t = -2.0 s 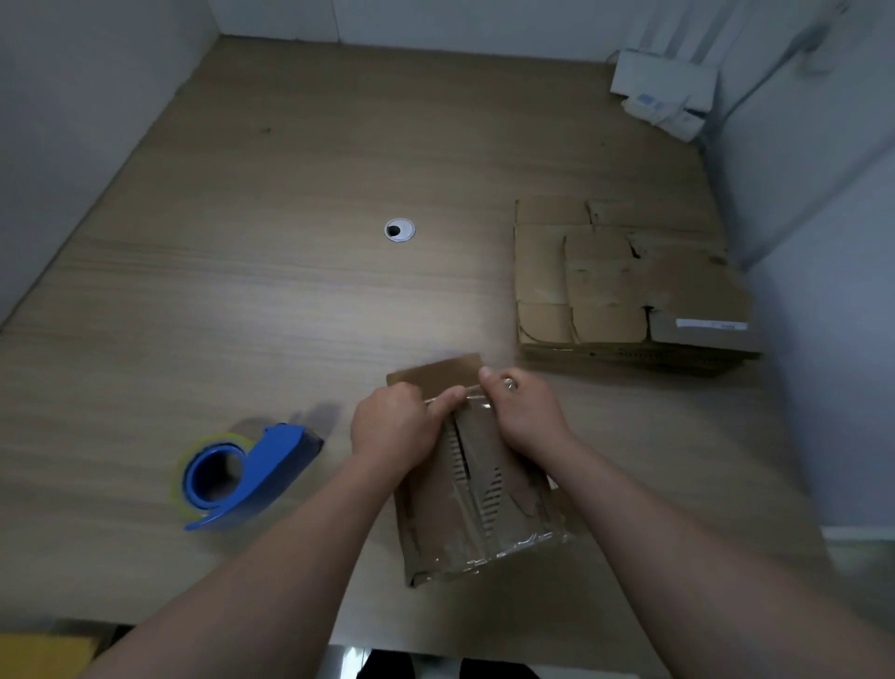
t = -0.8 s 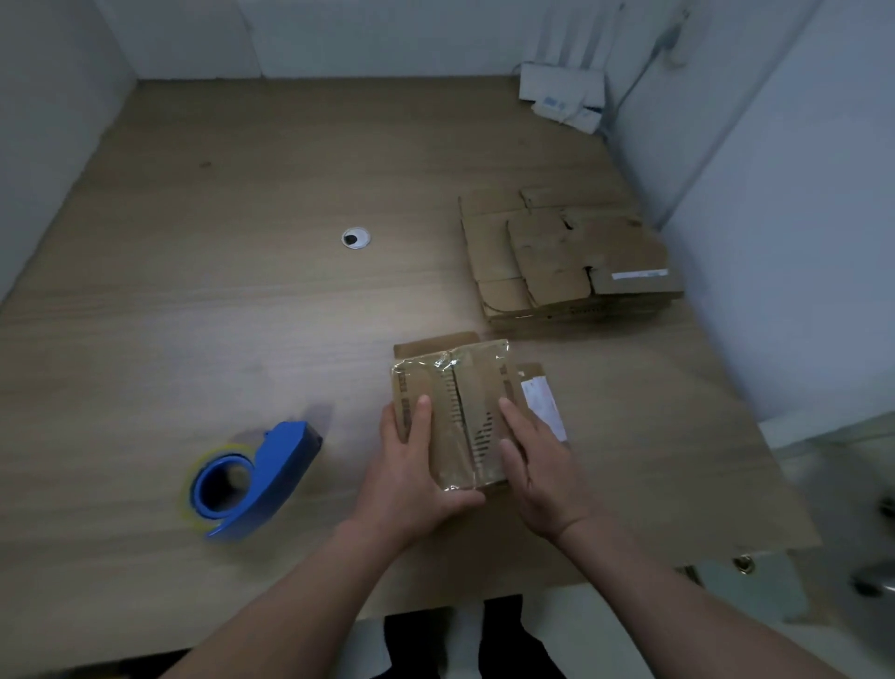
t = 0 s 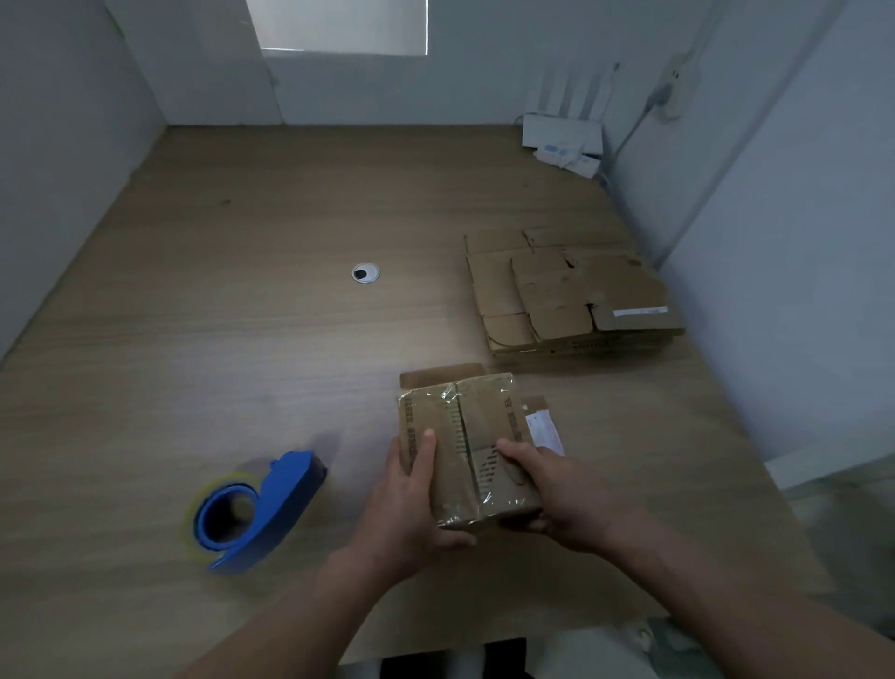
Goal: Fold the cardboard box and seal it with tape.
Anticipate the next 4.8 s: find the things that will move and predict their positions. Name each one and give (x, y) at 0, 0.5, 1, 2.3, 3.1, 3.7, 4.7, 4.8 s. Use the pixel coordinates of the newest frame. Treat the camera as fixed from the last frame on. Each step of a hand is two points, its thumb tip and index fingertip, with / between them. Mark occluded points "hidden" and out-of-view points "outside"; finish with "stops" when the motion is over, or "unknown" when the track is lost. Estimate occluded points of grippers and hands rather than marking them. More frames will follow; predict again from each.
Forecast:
small cardboard box with printed flaps: (466, 448) (466, 445) (469, 450) (518, 521) (465, 525) outside hidden hidden
left hand: (477, 538)/(423, 422) (478, 494)/(423, 418) (417, 435)/(418, 444) (467, 517)/(421, 476) (410, 594)/(371, 511) outside unknown
right hand: (503, 528)/(498, 440) (511, 472)/(513, 414) (516, 439)/(501, 426) (569, 502)/(570, 475) (509, 514)/(487, 446) outside unknown

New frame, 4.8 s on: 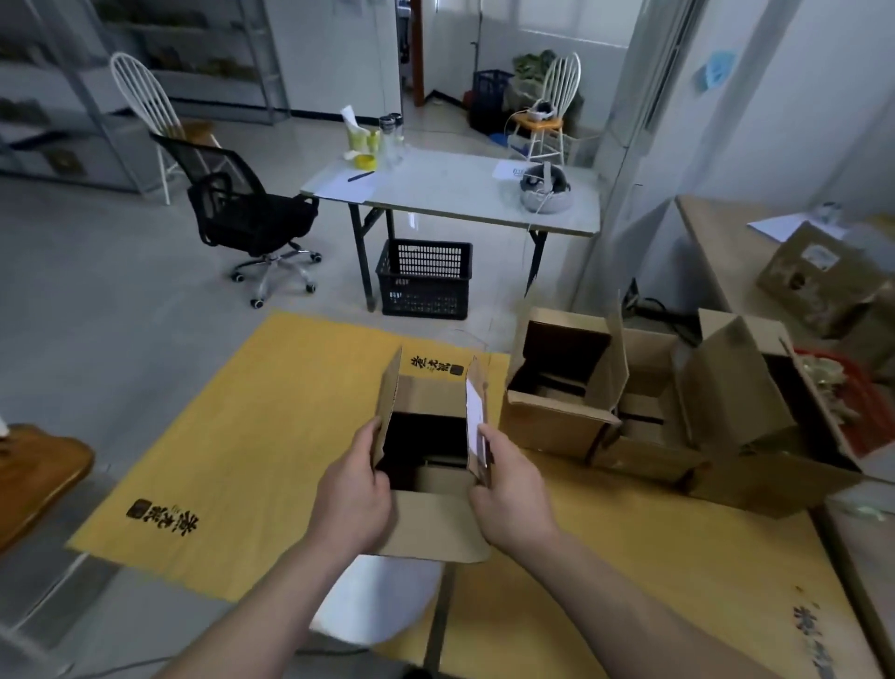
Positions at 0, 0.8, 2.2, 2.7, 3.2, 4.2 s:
small cardboard box with printed flaps: (431, 459) (450, 356) (445, 346) (445, 351) (445, 349) (450, 320)
left hand: (369, 474)/(376, 415) (412, 366)/(419, 332) (417, 370)/(419, 323) (416, 381)/(419, 324) (407, 367)/(418, 323) (475, 347)/(470, 316)
right hand: (479, 483)/(477, 424) (475, 365)/(492, 339) (470, 371)/(481, 361) (450, 372)/(450, 367) (460, 333)/(459, 304) (510, 345)/(506, 332)

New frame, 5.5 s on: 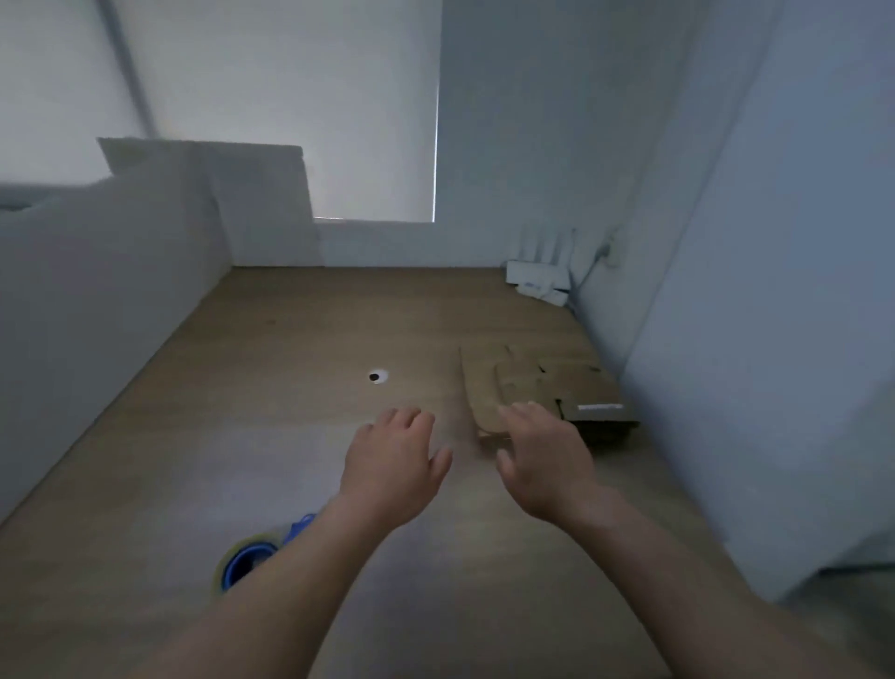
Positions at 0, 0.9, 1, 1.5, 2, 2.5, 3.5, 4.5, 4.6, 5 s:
cardboard box with narrow white label: (562, 388) (569, 380) (570, 381) (582, 363) (534, 434) (535, 488) (493, 490) (470, 507) stops
left hand: (448, 447)/(424, 439) (559, 425)/(535, 389) (558, 427)/(534, 390) (557, 394)/(532, 356) (471, 426)/(470, 419) (514, 489)/(496, 489) (456, 487)/(454, 477) (436, 502)/(436, 493) (433, 514)/(436, 497) (436, 502)/(438, 488)
right hand: (503, 452)/(502, 425) (607, 432)/(611, 381) (605, 432)/(612, 385) (614, 387)/(609, 368) (572, 407)/(578, 415) (550, 467)/(550, 422) (525, 476)/(527, 476) (503, 486)/(509, 467) (501, 487)/(505, 466) (496, 488)/(504, 466)

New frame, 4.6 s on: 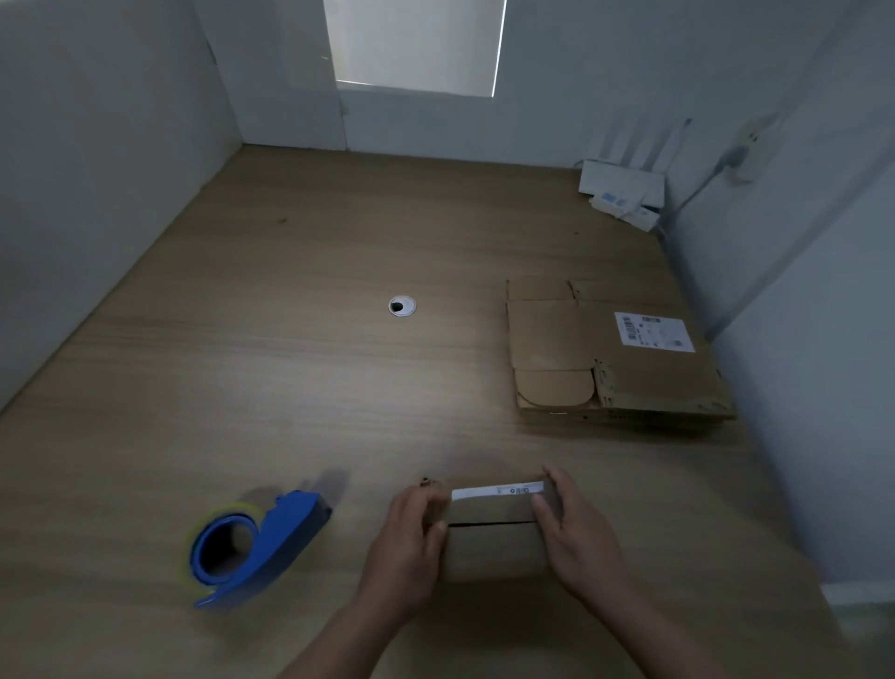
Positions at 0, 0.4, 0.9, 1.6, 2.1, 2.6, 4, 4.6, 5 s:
cardboard box with narrow white label: (492, 526) (496, 516) (489, 533) (461, 538) (480, 535) (548, 532) (570, 554) stops
blue tape dispenser: (257, 547) (257, 547) (257, 547) (256, 539) (344, 493) (465, 519) (461, 517) (486, 509) (493, 510)
left hand: (444, 518)/(449, 498) (449, 504)/(453, 486) (472, 567)/(456, 489) (279, 574)/(245, 536) (336, 537)/(326, 515) (439, 545)/(443, 524) (429, 537)/(436, 516) (468, 541)/(457, 508) (478, 516)/(472, 497)
right hand: (538, 493)/(545, 461) (530, 493)/(544, 460) (512, 522)/(534, 464) (499, 574)/(500, 493) (498, 573)/(501, 490) (517, 573)/(528, 469) (521, 526)/(512, 527) (543, 514)/(541, 526) (564, 522)/(562, 536)

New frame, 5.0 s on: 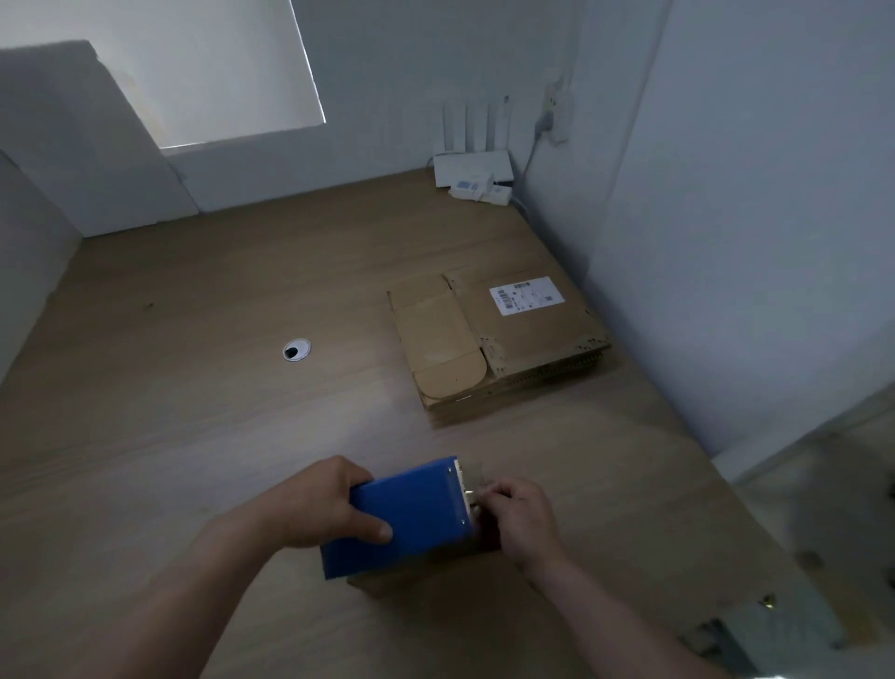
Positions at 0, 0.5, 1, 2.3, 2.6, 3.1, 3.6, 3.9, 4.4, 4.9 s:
cardboard box with narrow white label: (431, 546) (431, 546) (429, 535) (397, 543) (408, 540) (377, 549) (415, 564) (446, 562) (473, 569) (473, 569)
blue tape dispenser: (399, 515) (385, 509) (393, 509) (263, 583) (266, 587) (246, 582) (229, 596) (265, 562) (332, 539) (327, 555)
left hand: (385, 527)/(379, 511) (399, 510)/(383, 493) (407, 503)/(391, 488) (266, 588)/(257, 573) (279, 588)/(254, 562) (248, 587)/(223, 584) (222, 619)/(209, 604) (254, 604)/(237, 586) (309, 579)/(302, 560) (304, 585)/(291, 574)
right hand: (479, 497)/(477, 510) (497, 500)/(487, 516) (512, 489)/(524, 482) (473, 483)/(472, 495) (474, 483)/(475, 495) (401, 518)/(392, 507) (325, 562)/(342, 512) (377, 497)/(390, 482) (397, 489)/(375, 491) (401, 500)/(386, 514)

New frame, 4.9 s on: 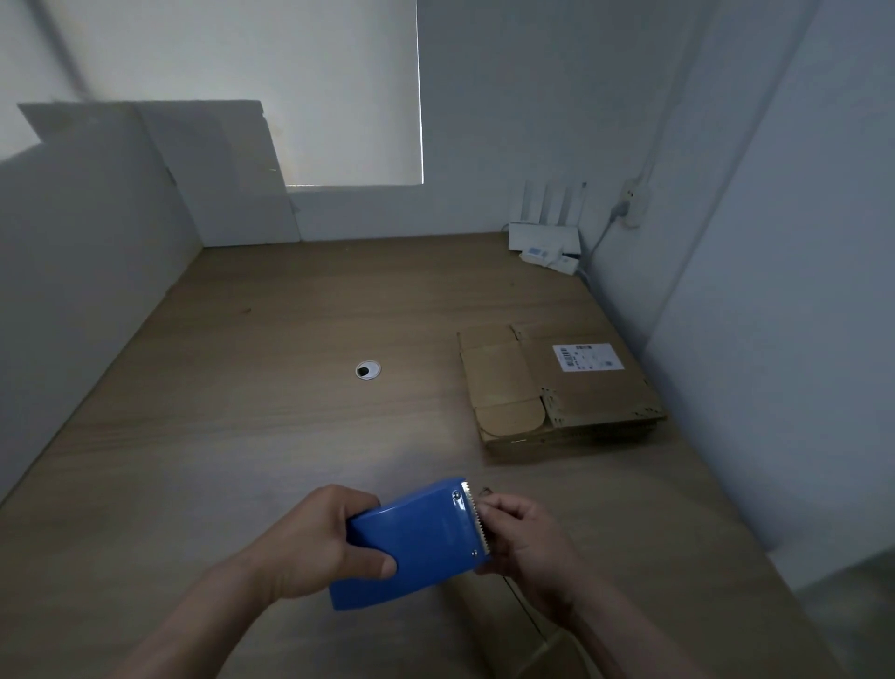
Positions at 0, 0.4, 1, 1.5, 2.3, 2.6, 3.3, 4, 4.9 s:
cardboard box with narrow white label: (517, 613) (517, 613) (517, 613) (501, 587) (508, 604) (504, 606) (506, 605) (502, 619) (490, 644)
blue tape dispenser: (408, 542) (419, 544) (381, 553) (382, 551) (355, 577) (356, 583) (349, 586) (316, 595) (310, 586)
left hand: (386, 564)/(377, 551) (404, 563)/(394, 553) (380, 559)/(361, 561) (389, 552)/(371, 554) (351, 587)/(338, 589) (350, 592)/(341, 585) (354, 591)/(327, 585) (337, 618)/(315, 607) (324, 614)/(310, 596)
right hand: (473, 510)/(460, 520) (482, 507)/(474, 524) (486, 480)/(494, 498) (486, 478)/(485, 474) (475, 517)/(464, 503) (474, 519)/(464, 504) (473, 518)/(464, 506) (437, 543)/(435, 524) (462, 525)/(471, 507)

